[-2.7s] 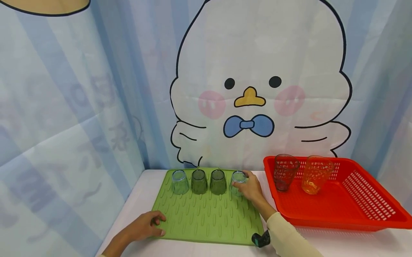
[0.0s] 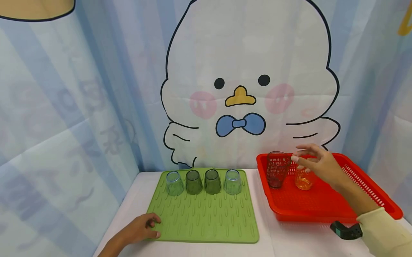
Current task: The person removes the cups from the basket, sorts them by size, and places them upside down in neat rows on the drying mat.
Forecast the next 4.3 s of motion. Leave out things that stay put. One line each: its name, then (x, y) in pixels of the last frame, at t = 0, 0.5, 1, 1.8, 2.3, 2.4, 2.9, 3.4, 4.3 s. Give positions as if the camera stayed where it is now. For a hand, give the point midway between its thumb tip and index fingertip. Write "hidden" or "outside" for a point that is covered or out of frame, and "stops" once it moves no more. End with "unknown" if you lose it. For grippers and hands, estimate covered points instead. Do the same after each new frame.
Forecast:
tall yellow glass: (306, 175) (306, 175) (306, 175) (310, 173) (315, 177) (315, 177) (316, 175) (304, 174) (263, 204)
left hand: (163, 227) (163, 227) (162, 228) (163, 227) (163, 227) (163, 227) (167, 222) (183, 216) (206, 215)
right hand: (294, 153) (317, 151) (316, 158) (315, 163) (318, 164) (318, 164) (319, 161) (310, 161) (266, 194)

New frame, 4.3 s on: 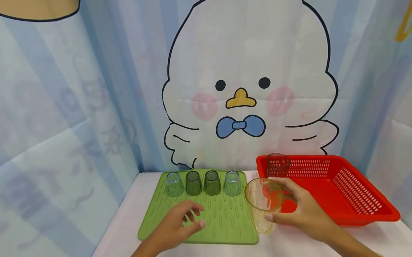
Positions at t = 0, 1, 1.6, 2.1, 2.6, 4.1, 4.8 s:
tall yellow glass: (264, 204) (231, 228) (226, 225) (225, 217) (226, 217) (232, 221) (228, 220)
left hand: (207, 215) (230, 221) (226, 218) (225, 211) (227, 210) (211, 214) (207, 225)
right hand: (266, 195) (233, 222) (231, 220) (227, 228) (224, 231) (247, 217) (245, 210)

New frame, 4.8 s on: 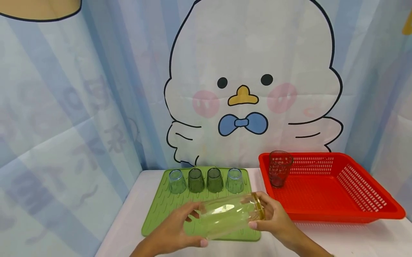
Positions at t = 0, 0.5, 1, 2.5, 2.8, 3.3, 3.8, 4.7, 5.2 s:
tall yellow glass: (230, 216) (230, 215) (226, 211) (198, 202) (195, 200) (186, 196) (179, 195) stops
left hand: (209, 221) (193, 218) (171, 220) (163, 223) stops
right hand: (247, 207) (246, 205) (239, 202) (199, 188) (195, 186) (186, 182) (179, 183) stops

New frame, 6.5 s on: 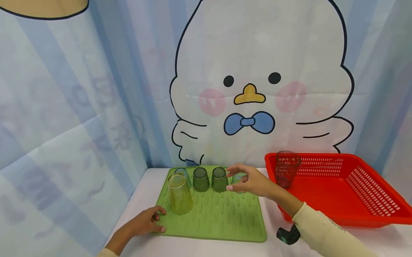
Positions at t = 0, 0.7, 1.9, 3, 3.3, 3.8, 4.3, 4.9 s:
tall smoky gray glass: (286, 170) (286, 170) (286, 170) (287, 169) (290, 170) (294, 170) (297, 167) (294, 166)
left hand: (168, 221) (168, 220) (168, 221) (168, 221) (168, 220) (168, 220) (172, 220) (190, 217)
right hand: (228, 178) (280, 149) (292, 154) (290, 162) (290, 162) (294, 161) stops

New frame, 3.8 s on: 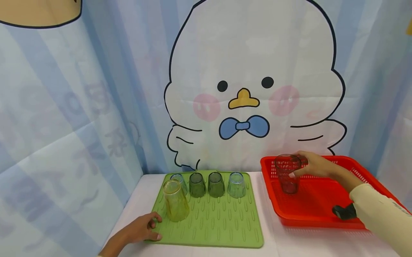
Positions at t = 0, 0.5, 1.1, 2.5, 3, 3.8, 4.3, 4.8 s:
tall smoky gray glass: (288, 173) (291, 170) (287, 170) (243, 227) (233, 234) (229, 232) (228, 221) (227, 221)
left hand: (163, 228) (167, 227) (185, 224) (222, 221) (230, 224) (231, 224) (227, 215) (226, 215)
right hand: (289, 165) (292, 162) (289, 162) (247, 219) (238, 228) (234, 224) (230, 231) (229, 234)

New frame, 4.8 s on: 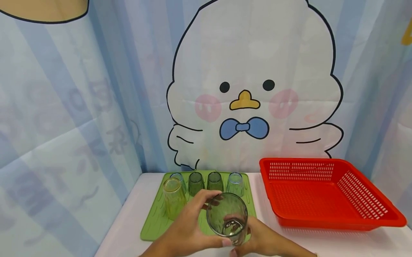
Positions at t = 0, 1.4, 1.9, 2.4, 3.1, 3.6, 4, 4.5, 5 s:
tall smoky gray glass: (229, 218) (233, 218) (231, 219) (229, 220) (228, 218) (228, 215) (227, 214) (226, 211) (219, 209)
left hand: (227, 213) (212, 214) (210, 218) (211, 223) (206, 224) (193, 224) (181, 224) (169, 223) (165, 224)
right hand: (228, 232) (246, 218) (247, 215) (245, 213) (243, 209) (242, 205) (240, 204) (236, 200) (227, 194)

